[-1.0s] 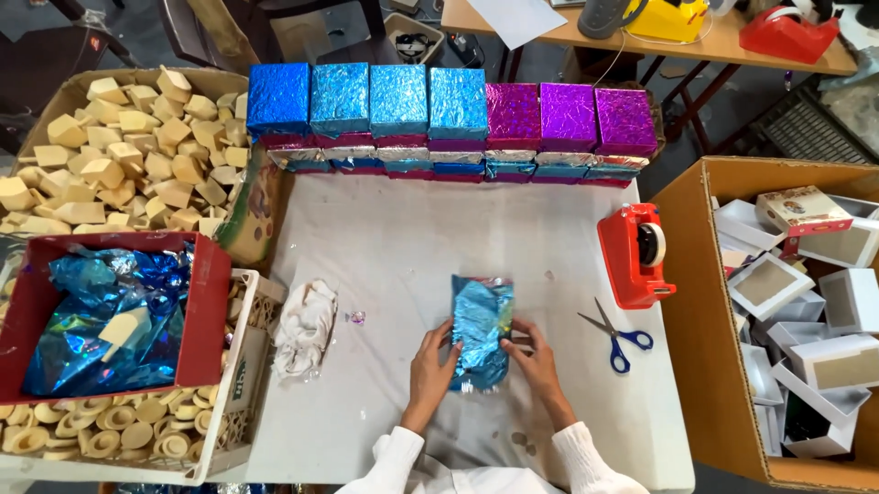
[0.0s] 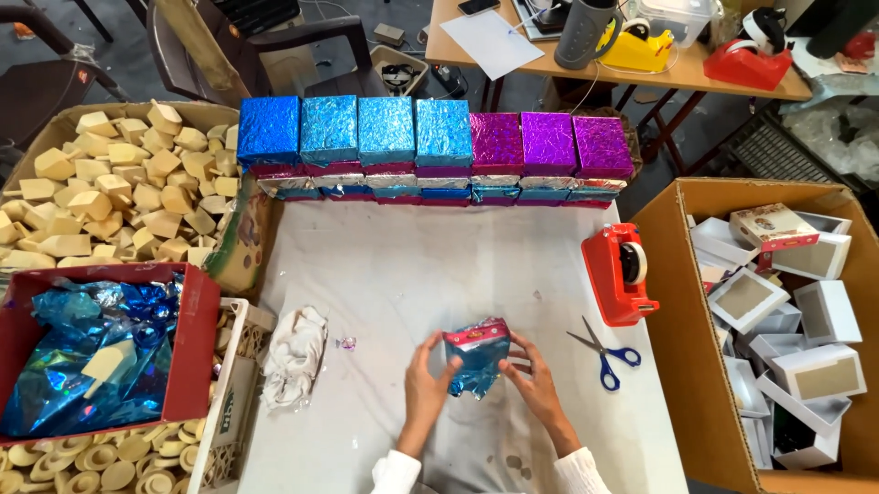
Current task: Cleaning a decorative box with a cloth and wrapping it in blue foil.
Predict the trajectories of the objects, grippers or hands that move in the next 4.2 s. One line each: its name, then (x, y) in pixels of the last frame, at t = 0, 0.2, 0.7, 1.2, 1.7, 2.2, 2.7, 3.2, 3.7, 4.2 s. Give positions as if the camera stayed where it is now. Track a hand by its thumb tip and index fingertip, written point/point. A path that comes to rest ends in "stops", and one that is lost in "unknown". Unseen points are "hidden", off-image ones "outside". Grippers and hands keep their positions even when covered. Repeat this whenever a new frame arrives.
small box wrapped in blue foil: (475, 357) (475, 360) (480, 364) (484, 364) (479, 361) (478, 361) (479, 360) (477, 368) (475, 369) (477, 375)
left hand: (466, 361)/(439, 329) (461, 322)/(449, 305) (492, 344)/(484, 336) (491, 338)/(487, 331) (470, 339)/(460, 323) (451, 360)/(446, 349) (468, 369)/(459, 355) (466, 365)/(459, 362) (461, 365)/(453, 345) (456, 365)/(458, 356)
right hand: (499, 364)/(511, 332) (506, 357)/(510, 337) (508, 359)/(511, 340) (508, 358)/(513, 338) (506, 361)/(514, 339) (504, 360)/(514, 340) (498, 369)/(506, 347) (498, 360)/(504, 357) (504, 366)/(501, 358) (507, 361)/(502, 343)

